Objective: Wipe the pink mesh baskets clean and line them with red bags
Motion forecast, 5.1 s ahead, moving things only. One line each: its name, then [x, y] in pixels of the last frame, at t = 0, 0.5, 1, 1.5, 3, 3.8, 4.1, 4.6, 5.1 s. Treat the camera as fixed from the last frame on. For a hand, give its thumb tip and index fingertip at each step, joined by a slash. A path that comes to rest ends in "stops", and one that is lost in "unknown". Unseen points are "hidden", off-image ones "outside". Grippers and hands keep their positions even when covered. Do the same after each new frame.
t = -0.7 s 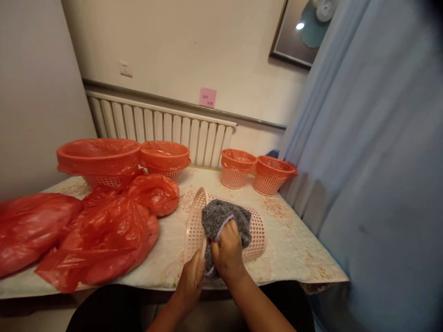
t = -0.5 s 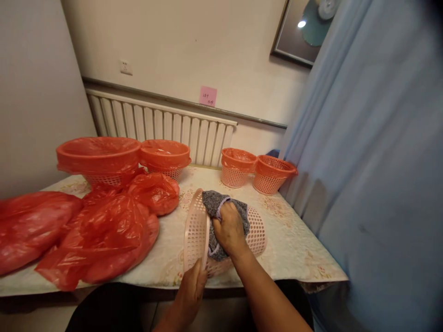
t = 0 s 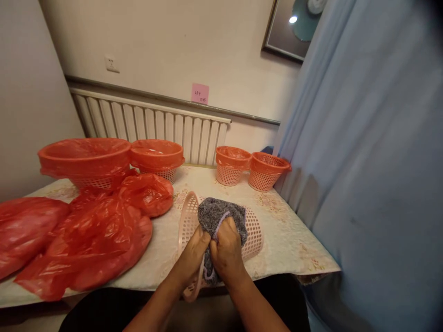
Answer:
pink mesh basket: [217, 236] [217, 231] [222, 226] [221, 226] [222, 227] [221, 228] stops
gray cleaning cloth with purple trim: [221, 227] [252, 222] [233, 231] [244, 218] [231, 222] [234, 237] [226, 226] [253, 222] [255, 232]
left hand: [210, 229]/[215, 218] [219, 238]/[220, 224] [220, 246]/[224, 235] [219, 251]/[224, 239] [213, 242]/[222, 242] [216, 248]/[224, 245] [215, 249]/[221, 245] [216, 261]/[224, 248] [217, 229]/[222, 226]
right hand: [217, 234]/[207, 232] [255, 222]/[250, 217] [230, 248]/[222, 243] [244, 221]/[237, 215] [229, 228]/[221, 222] [232, 256]/[223, 250] [223, 235]/[214, 227] [256, 221]/[253, 215] [257, 235]/[254, 225]

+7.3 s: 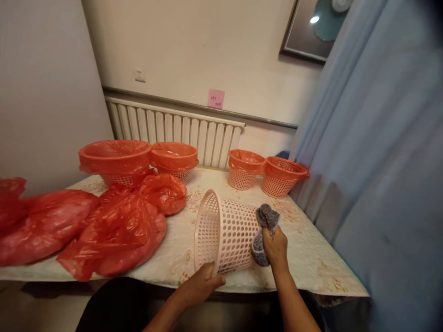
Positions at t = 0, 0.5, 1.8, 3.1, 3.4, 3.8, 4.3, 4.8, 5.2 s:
pink mesh basket: [228, 234] [230, 237] [231, 232] [230, 236] [231, 240] [231, 236] [233, 231] [235, 228] [233, 230]
gray cleaning cloth with purple trim: [265, 231] [266, 243] [252, 241] [261, 241] [235, 235] [254, 229] [264, 234] stops
left hand: [228, 276]/[235, 261] [232, 236]/[238, 232] [231, 256]/[239, 244] [227, 235]/[234, 233] [226, 241]/[233, 235] [228, 252]/[235, 241] [225, 254]/[233, 244] [225, 233]/[234, 229] [225, 223]/[235, 226]
right hand: [266, 227]/[262, 223] [267, 246]/[264, 239] [244, 256]/[241, 239] [257, 246]/[256, 232] [228, 245]/[221, 223] [252, 226]/[246, 212] [267, 230]/[265, 218] [265, 230]/[264, 218] [259, 235]/[258, 221]

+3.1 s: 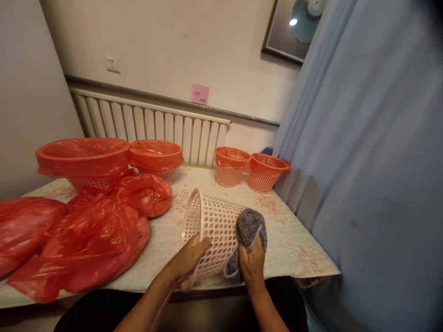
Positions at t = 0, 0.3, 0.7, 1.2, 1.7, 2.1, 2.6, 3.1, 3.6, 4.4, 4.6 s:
pink mesh basket: [216, 235] [218, 238] [217, 234] [220, 229] [221, 226] [219, 229] [221, 229] [218, 228] stops
gray cleaning cloth with purple trim: [247, 236] [221, 233] [240, 226] [250, 230] [250, 228] [249, 230] [223, 225] [254, 228] [236, 232] [252, 224] [253, 226]
left hand: [213, 234]/[220, 231] [213, 241]/[220, 233] [215, 251]/[222, 239] [211, 253]/[220, 242] [211, 232]/[220, 227] [210, 222]/[221, 224] [211, 228]/[220, 225] [213, 234]/[222, 230] [214, 236]/[224, 230] [213, 247]/[223, 236] [215, 244]/[224, 237]
right hand: [244, 242]/[242, 228] [214, 244]/[207, 222] [238, 222]/[232, 209] [252, 225]/[250, 213] [251, 225]/[250, 213] [246, 230]/[245, 217] [218, 234]/[213, 212] [256, 223]/[252, 223] [227, 248]/[226, 229] [253, 218]/[249, 217] [254, 222]/[251, 223]

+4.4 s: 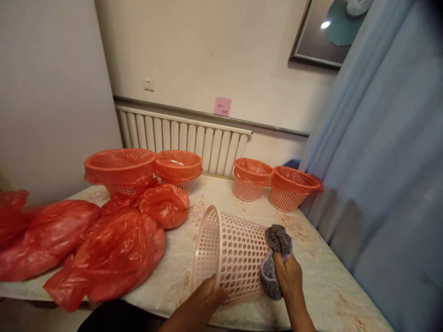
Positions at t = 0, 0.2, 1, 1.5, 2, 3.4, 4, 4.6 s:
gray cleaning cloth with purple trim: [276, 255] [277, 259] [237, 258] [274, 256] [239, 267] [244, 266] [265, 255] [256, 271]
left hand: [230, 288]/[242, 271] [232, 285]/[243, 272] [229, 257]/[239, 254] [231, 268]/[242, 259] [233, 274]/[244, 266] [224, 258]/[238, 256] [227, 269]/[239, 261] [229, 272]/[241, 264]
right hand: [277, 249]/[273, 245] [279, 254]/[275, 253] [231, 272]/[229, 245] [277, 251]/[272, 244] [235, 284]/[232, 260] [238, 284]/[236, 259] [267, 249]/[262, 239] [249, 283]/[250, 265]

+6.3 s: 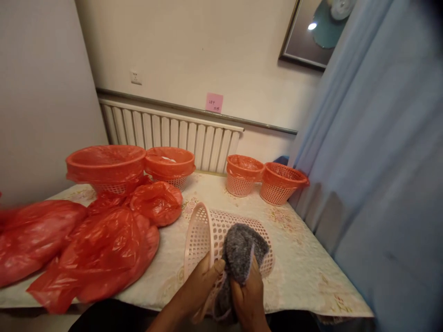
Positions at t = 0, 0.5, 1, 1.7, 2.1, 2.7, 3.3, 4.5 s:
gray cleaning cloth with purple trim: [241, 258] [248, 237] [265, 256] [229, 246] [264, 243] [227, 248] [257, 248] [264, 260]
left hand: [227, 256]/[232, 244] [227, 264]/[232, 247] [217, 252]/[225, 243] [214, 249]/[222, 244] [215, 260]/[222, 247] [218, 268]/[222, 249] [218, 288]/[226, 271] [214, 256]/[221, 247]
right hand: [238, 272]/[237, 249] [252, 231]/[246, 224] [267, 256]/[264, 249] [226, 245]/[221, 226] [265, 239]/[261, 235] [222, 257]/[214, 235] [259, 244]/[255, 231] [264, 262]/[268, 251]

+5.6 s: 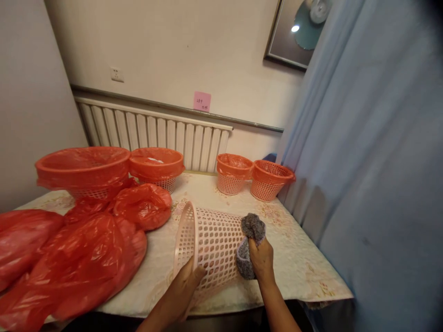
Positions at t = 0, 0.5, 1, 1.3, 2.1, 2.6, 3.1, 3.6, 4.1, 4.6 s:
gray cleaning cloth with purple trim: [250, 241] [248, 259] [214, 254] [243, 242] [213, 257] [251, 243] [220, 265] [219, 240] [248, 242] [218, 266]
left hand: [204, 263]/[212, 249] [199, 239]/[207, 233] [201, 248]/[209, 237] [202, 252]/[210, 242] [201, 256]/[208, 242] [204, 264]/[213, 250] [204, 263]/[211, 246] [207, 283]/[213, 261] [209, 271]/[215, 256] [208, 259]/[217, 248]
right hand: [253, 238]/[249, 231] [247, 261]/[249, 247] [213, 263]/[208, 239] [245, 237]/[240, 232] [208, 269]/[205, 243] [252, 239]/[249, 233] [218, 276]/[218, 254] [222, 237]/[218, 220] [249, 240]/[247, 234] [216, 280]/[218, 256]

